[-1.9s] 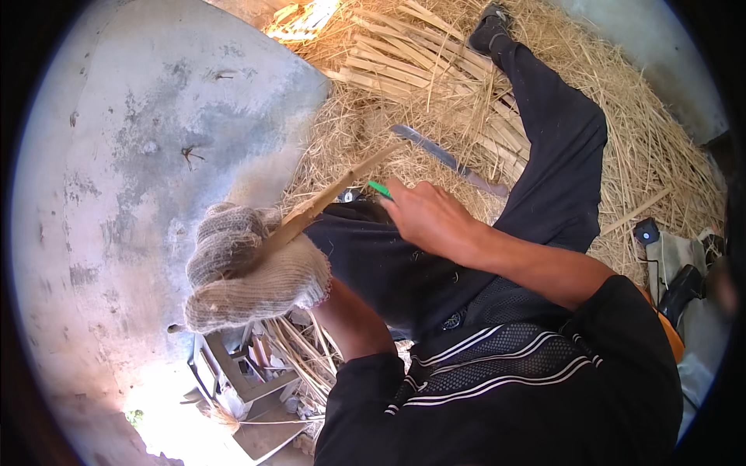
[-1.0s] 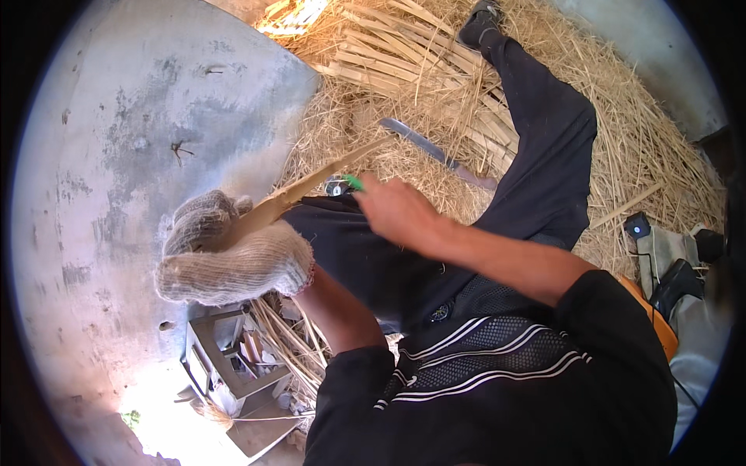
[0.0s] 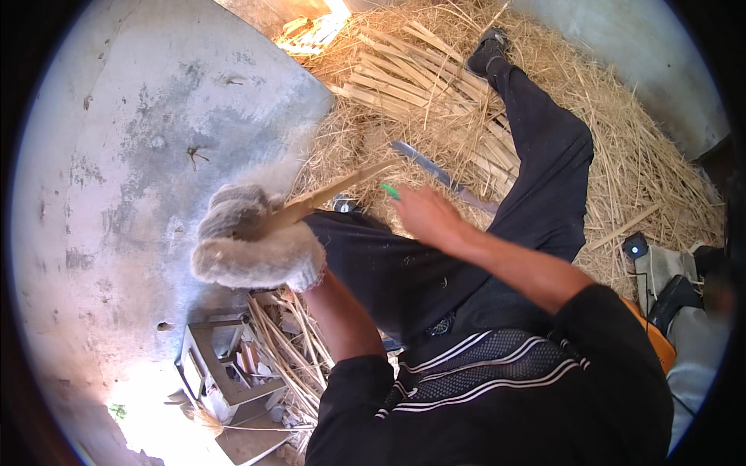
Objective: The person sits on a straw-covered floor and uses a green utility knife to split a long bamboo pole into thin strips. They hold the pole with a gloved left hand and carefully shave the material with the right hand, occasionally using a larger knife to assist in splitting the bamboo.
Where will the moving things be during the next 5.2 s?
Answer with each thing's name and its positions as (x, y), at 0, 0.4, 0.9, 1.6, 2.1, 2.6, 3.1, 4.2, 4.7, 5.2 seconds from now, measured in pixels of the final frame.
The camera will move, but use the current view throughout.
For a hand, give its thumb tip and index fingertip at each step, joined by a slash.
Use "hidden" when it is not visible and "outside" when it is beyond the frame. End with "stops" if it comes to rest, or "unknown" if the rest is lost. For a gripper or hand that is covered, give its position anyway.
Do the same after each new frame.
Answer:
long bamboo strip: (312, 200) (304, 193) (311, 192) (290, 201) (307, 196) (304, 198) (305, 200) (311, 205) (310, 208) (307, 194)
green utility knife: (389, 190) (350, 203) (346, 198) (450, 184) (373, 197) (351, 200) (335, 211) (346, 206) (332, 203) (342, 203)
left hand: (207, 258)/(235, 216) (184, 273)/(241, 219) (191, 300)/(242, 236) (164, 237)/(209, 203) (179, 237)/(235, 230) (179, 242)/(232, 246) (181, 262)/(239, 260) (188, 248)/(244, 246) (190, 240)/(243, 249) (187, 238)/(244, 237)
right hand: (394, 204)/(403, 200) (361, 215)/(376, 210) (358, 210)/(368, 204) (447, 187)/(449, 183) (370, 212)/(380, 204) (358, 216)/(369, 208) (345, 227)/(359, 221) (352, 221)/(359, 207) (345, 215)/(357, 210) (355, 216)/(366, 206)

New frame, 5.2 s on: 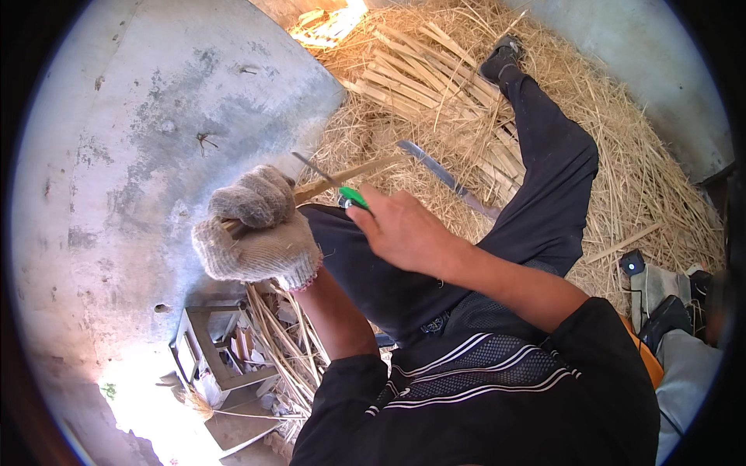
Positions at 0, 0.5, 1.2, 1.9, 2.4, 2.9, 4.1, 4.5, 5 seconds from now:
long bamboo strip: (321, 186) (315, 175) (316, 180) (326, 178) (328, 181) (325, 191) (328, 181) (332, 177) (336, 176)
green utility knife: (351, 196) (343, 201) (396, 188) (347, 197) (373, 189) (346, 206) (377, 188) (356, 202) (391, 180)
left hand: (198, 222)/(254, 225) (189, 233)/(251, 230) (180, 259)/(247, 234) (196, 233)/(256, 233) (195, 250)/(261, 235) (199, 240)/(257, 238) (189, 250)/(257, 244) (197, 266)/(269, 246) (206, 257)/(269, 249)
right hand: (363, 209)/(373, 200) (352, 216)/(366, 212) (398, 206)/(411, 202) (358, 214)/(370, 206) (374, 206)/(383, 197) (365, 212)/(376, 205) (377, 199)/(389, 194) (369, 209)/(382, 202) (385, 197)/(393, 192)

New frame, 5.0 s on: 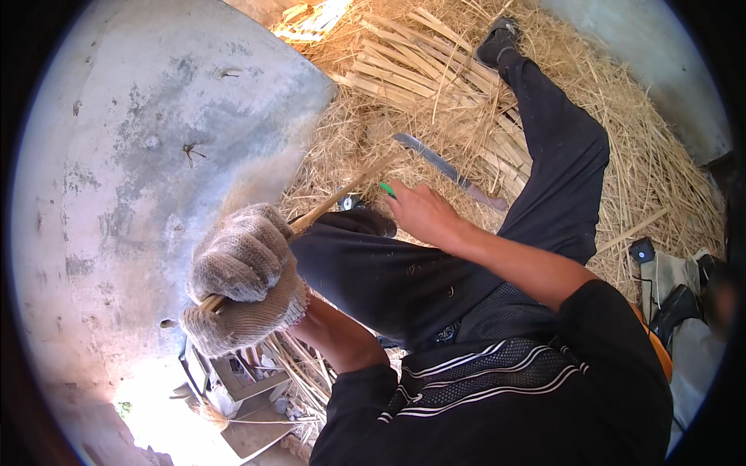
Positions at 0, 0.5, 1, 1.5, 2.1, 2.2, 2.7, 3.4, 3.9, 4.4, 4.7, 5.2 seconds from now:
long bamboo strip: (319, 210) (302, 208) (278, 175) (259, 137) (268, 149) (262, 163) (266, 173) (275, 167) (268, 175) (266, 183) (263, 183) (253, 189)
green utility knife: (386, 188) (354, 192) (392, 172) (387, 161) (403, 160) (412, 165) (391, 160) (406, 157) (416, 147) (401, 142) (398, 141) (377, 132)
left hand: (188, 325)/(256, 300) (163, 308)/(230, 286) (150, 232)/(203, 238) (112, 183)/(170, 180) (119, 207)/(171, 212) (120, 218)/(173, 220) (126, 228)/(173, 236) (124, 231)/(172, 242) (128, 229)/(171, 245) (130, 252)/(174, 259) (130, 243)/(171, 258) (133, 263)/(180, 263)
right hand: (381, 207)/(389, 200) (366, 201)/(372, 193) (390, 183)/(398, 180) (379, 166)/(387, 165) (393, 175)/(399, 172) (402, 167)/(409, 166) (397, 170)/(404, 166) (412, 166)/(415, 159) (411, 153)/(420, 158) (393, 148)/(400, 151) (394, 148)/(402, 146) (376, 145)/(390, 140)

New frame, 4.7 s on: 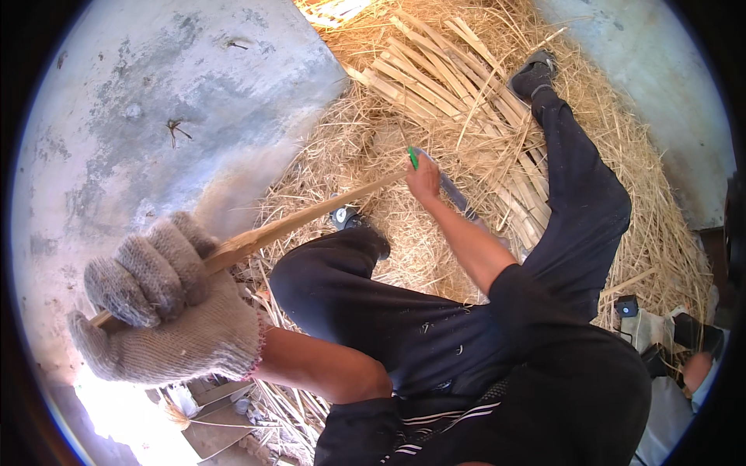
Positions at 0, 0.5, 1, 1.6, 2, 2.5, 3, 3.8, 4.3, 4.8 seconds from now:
long bamboo strip: (286, 225) (274, 242) (293, 285) (305, 285) (298, 272) (297, 274) (302, 266) (304, 264) (274, 267) (287, 271)
green utility knife: (413, 157) (405, 150) (341, 270) (370, 229) (367, 225) (342, 244) (371, 211) (386, 199) (362, 220) (381, 205)
left hand: (84, 312)/(147, 333) (94, 342)/(160, 338) (131, 386)/(200, 363) (125, 386)/(198, 366) (118, 369)/(182, 354) (110, 368)/(187, 353) (98, 345)/(174, 340) (104, 352)/(179, 344) (101, 323)/(157, 331) (105, 322)/(172, 337)
right hand: (407, 164)/(415, 162) (403, 166)/(416, 162) (347, 283)/(367, 273) (362, 245)/(376, 240) (372, 241)/(380, 237) (349, 258)/(364, 253) (369, 226)/(381, 228) (386, 219)/(392, 221) (362, 228)/(374, 220) (381, 219)/(390, 219)

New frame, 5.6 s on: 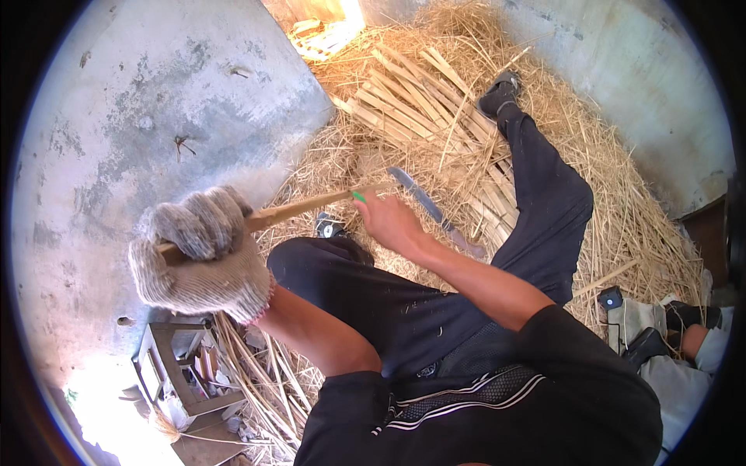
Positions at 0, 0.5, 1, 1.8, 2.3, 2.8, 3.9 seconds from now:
long bamboo strip: (294, 209) (322, 194) (290, 182) (318, 149) (297, 158) (278, 176) (302, 183)
green utility knife: (359, 197) (417, 198) (415, 216) (397, 179) (408, 177) (448, 179) (429, 167)
left hand: (131, 238)/(187, 256) (137, 227)/(199, 246) (41, 230)/(101, 249) (55, 138)/(133, 176) (74, 154)/(137, 180) (79, 205)/(138, 207) (66, 224)/(138, 234)
right hand: (364, 203)/(371, 201) (404, 207)/(408, 207) (407, 220)/(422, 228) (409, 192)/(413, 191) (408, 184)/(416, 183) (449, 189)/(454, 186) (413, 173)/(421, 185)

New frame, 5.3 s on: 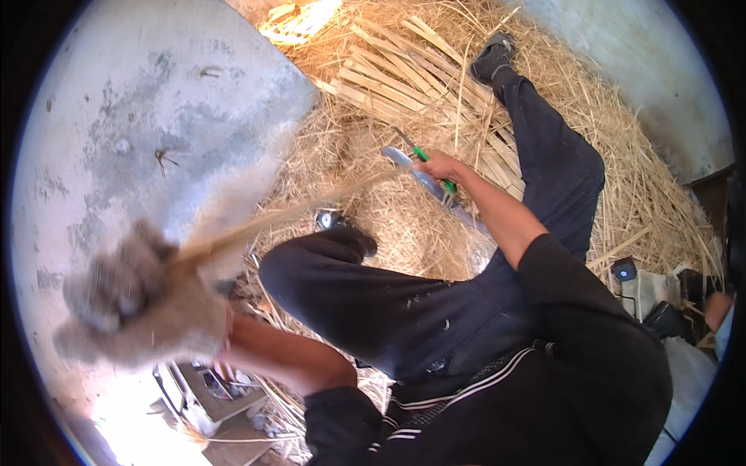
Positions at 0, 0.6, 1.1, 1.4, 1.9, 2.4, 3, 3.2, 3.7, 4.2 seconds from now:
long bamboo strip: (266, 220) (254, 197) (267, 231) (270, 247) (283, 257) (292, 240) (273, 242) stops
green utility knife: (421, 155) (358, 177) (342, 223) (357, 224) (338, 245) (381, 206) (333, 242) (350, 233) (330, 231) (343, 201)
left hand: (55, 332)/(114, 327) (53, 314)/(107, 283) (86, 412)/(131, 357) (110, 442)/(144, 377) unknown
right hand: (418, 170)/(426, 173) (366, 184)/(376, 183) (345, 249)/(357, 233) (353, 253)/(366, 236) (342, 275)/(357, 258) (380, 220)/(389, 211) (344, 258)/(358, 245) (353, 248)/(367, 236) (341, 238)/(350, 223) (347, 213)/(358, 204)

